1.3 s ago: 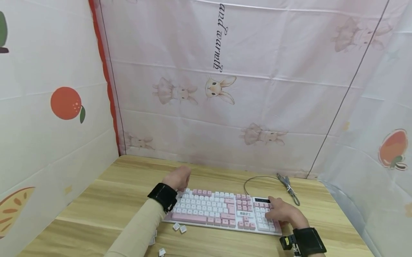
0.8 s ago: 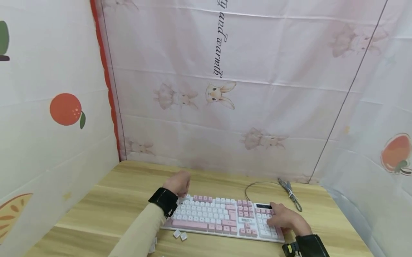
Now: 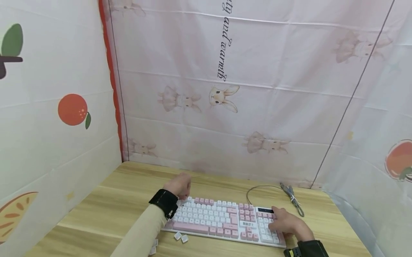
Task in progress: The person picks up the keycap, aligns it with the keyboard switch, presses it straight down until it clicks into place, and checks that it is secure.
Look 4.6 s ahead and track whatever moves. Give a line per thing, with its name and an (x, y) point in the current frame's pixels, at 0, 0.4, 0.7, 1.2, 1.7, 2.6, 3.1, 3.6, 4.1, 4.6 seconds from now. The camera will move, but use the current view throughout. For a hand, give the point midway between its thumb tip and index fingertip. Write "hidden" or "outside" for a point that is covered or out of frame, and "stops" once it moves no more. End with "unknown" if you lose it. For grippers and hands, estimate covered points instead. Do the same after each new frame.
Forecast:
left hand: (183, 196) (181, 197) (180, 197) (180, 197) (181, 196) (177, 205) (180, 210) (178, 221) (175, 238) (168, 254)

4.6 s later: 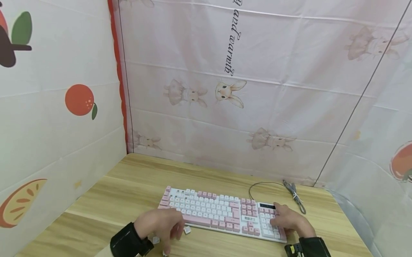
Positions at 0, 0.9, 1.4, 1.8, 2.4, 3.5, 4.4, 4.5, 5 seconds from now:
white keycap: (165, 253) (173, 239) (177, 231) (177, 230) (176, 226) (177, 223) (172, 211) (172, 210) (170, 204)
left hand: (171, 244) (173, 238) (174, 237) (175, 235) (177, 230) (176, 227) (172, 215) (171, 214) (170, 208)

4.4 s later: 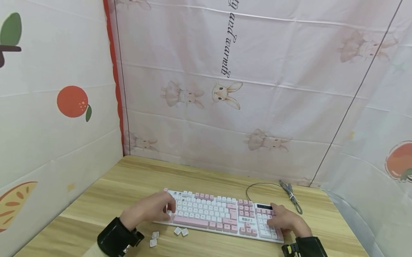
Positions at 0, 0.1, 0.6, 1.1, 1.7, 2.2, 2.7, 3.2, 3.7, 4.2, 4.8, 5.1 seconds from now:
white keycap: (169, 213) (169, 212) (167, 206) (163, 204) (164, 199) (168, 195) (169, 192) (172, 191) (174, 189) stops
left hand: (169, 216) (169, 216) (167, 210) (163, 208) (163, 202) (167, 198) (168, 195) (172, 193) stops

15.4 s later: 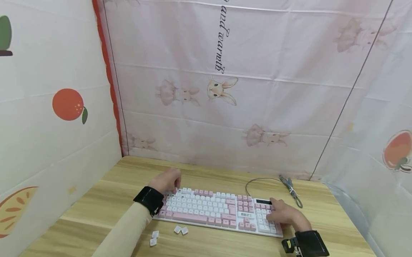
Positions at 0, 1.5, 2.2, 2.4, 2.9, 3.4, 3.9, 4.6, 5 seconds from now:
white keycap: (185, 231) (185, 231) hidden hidden hidden (192, 227) (193, 227) hidden hidden
left hand: (174, 190) (186, 221) (184, 231) (184, 231) (188, 231) (189, 231) stops

